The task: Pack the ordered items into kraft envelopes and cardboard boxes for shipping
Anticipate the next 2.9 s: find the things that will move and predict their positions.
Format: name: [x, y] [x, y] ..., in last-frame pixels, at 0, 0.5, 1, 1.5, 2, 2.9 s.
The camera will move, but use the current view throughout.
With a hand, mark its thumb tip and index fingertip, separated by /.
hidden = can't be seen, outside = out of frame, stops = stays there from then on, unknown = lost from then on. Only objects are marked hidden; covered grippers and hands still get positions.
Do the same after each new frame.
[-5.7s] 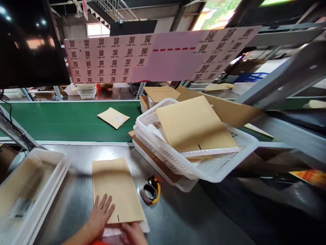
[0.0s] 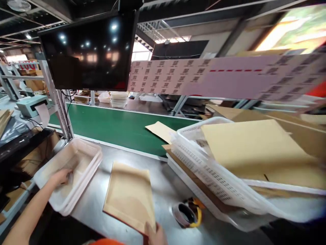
kraft padded envelope: [130, 197] [132, 194] [138, 187] stops
shipping label: hidden [81, 172] [125, 214] [126, 219] [123, 228] [140, 217]
right hand: [150, 219]/[151, 221] [143, 206]/[141, 208] unknown

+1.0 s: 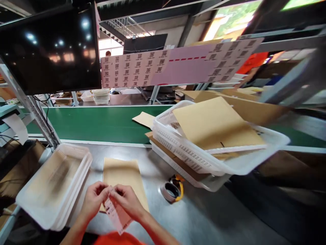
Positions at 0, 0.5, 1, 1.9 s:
shipping label: [117, 212] [118, 216] [117, 226] [132, 209]
left hand: [110, 189]/[109, 190] [112, 200]/[112, 204] [116, 204]/[114, 212] [87, 223]/[88, 228]

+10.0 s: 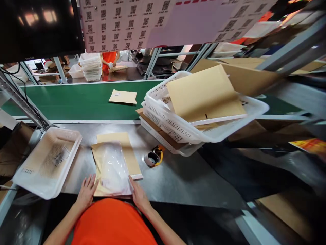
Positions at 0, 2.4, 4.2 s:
second kraft padded envelope: [124, 151] [124, 151] [112, 146]
cream cloth in clear plastic bag: [111, 169] [109, 162] [128, 185]
left hand: [92, 192]/[99, 180] [103, 168]/[102, 170] [105, 166]/[109, 164]
right hand: [132, 191]/[126, 179] [108, 172]/[109, 160] [124, 161]/[123, 159]

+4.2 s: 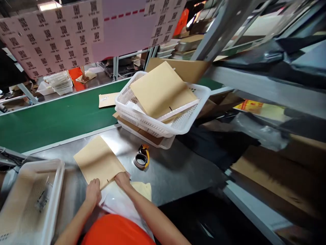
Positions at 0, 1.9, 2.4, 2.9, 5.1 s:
second kraft padded envelope: [99, 162] [102, 164] [99, 162] [95, 161] [97, 169]
cream cloth in clear plastic bag: [125, 202] [131, 196] [124, 192] [125, 188] hidden
left hand: [97, 190]/[100, 186] [98, 192]/[100, 189] [95, 188]/[90, 186] [93, 189]/[96, 187] [89, 201]/[87, 192]
right hand: [114, 175]/[113, 172] [139, 199]/[140, 203] [124, 200]/[123, 186] [104, 192]/[99, 188] [100, 174]/[97, 171]

